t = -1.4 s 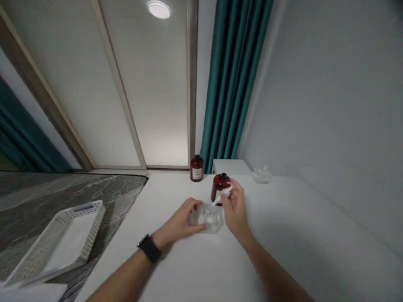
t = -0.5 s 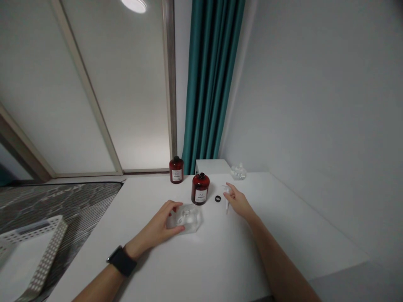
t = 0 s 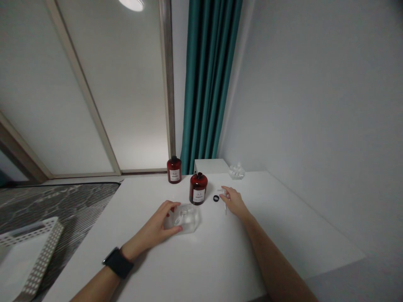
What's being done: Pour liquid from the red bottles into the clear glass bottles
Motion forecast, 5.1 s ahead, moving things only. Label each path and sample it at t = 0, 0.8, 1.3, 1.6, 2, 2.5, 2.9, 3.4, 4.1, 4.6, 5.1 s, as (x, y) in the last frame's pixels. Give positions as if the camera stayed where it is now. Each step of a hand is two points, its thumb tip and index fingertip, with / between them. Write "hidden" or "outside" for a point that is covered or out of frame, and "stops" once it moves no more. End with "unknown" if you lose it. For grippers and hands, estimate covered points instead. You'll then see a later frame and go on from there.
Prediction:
red bottle with white label: (198, 190) (198, 190) (198, 190) (198, 190) (198, 190) (198, 190) (198, 190) (198, 190) (197, 189) (196, 195) (199, 201)
left hand: (178, 226)/(181, 207) (178, 225)/(181, 206) (179, 225)/(182, 206) (179, 225)/(180, 206) (175, 220)/(175, 201) (175, 226)/(174, 204) (174, 228)/(169, 218) (178, 229)/(179, 208) stops
right hand: (221, 195)/(220, 188) (225, 196)/(220, 192) (226, 192)/(222, 188) (221, 192)/(215, 190) (186, 206)/(178, 209) (185, 215)/(180, 209) (191, 208)/(185, 205) (194, 207)/(186, 203) (192, 184)/(204, 175) (196, 191)/(197, 180) (192, 203)/(199, 185)

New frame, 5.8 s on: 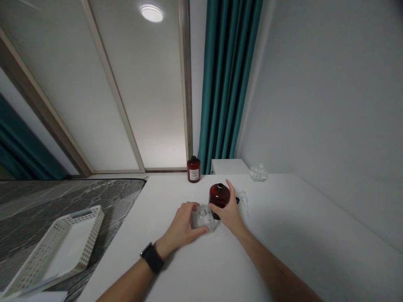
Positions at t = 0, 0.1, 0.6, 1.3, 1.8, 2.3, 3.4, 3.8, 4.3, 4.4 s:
clear glass bottle: (204, 218) (204, 218) (203, 217) (199, 213) (195, 213) (193, 210) (195, 217) (196, 217) stops
red bottle with white label: (219, 200) (219, 200) (219, 201) (217, 207) (218, 209) (214, 212) (216, 217) (216, 218) (220, 215) (221, 215)
left hand: (206, 229)/(200, 209) (206, 229)/(200, 211) (204, 227)/(199, 209) (201, 220)/(196, 202) (197, 223)/(194, 200) (196, 220)/(192, 197) (199, 230)/(198, 203) (200, 231)/(197, 207) stops
right hand: (209, 204)/(225, 181) (209, 204)/(223, 182) (211, 202)/(221, 183) (208, 212)/(215, 188) (212, 217)/(215, 190) (210, 222)/(209, 195) (215, 230)/(204, 203) (216, 231)/(206, 203) (218, 224)/(213, 200) (218, 224)/(213, 201)

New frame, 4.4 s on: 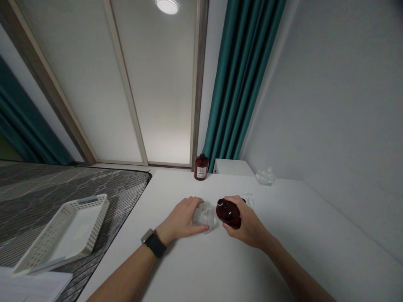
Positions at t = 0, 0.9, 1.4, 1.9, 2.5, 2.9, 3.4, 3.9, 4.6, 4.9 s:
red bottle with white label: (231, 215) (228, 219) (232, 219) (231, 219) (235, 222) stops
left hand: (208, 228)/(204, 206) (209, 231)/(206, 206) (212, 233)/(209, 209) (212, 233)/(209, 208) (215, 234)/(211, 210) stops
right hand: (227, 223)/(224, 200) (224, 227)/(218, 205) (229, 230)/(216, 207) (229, 231)/(212, 208) (234, 235)/(213, 211) stops

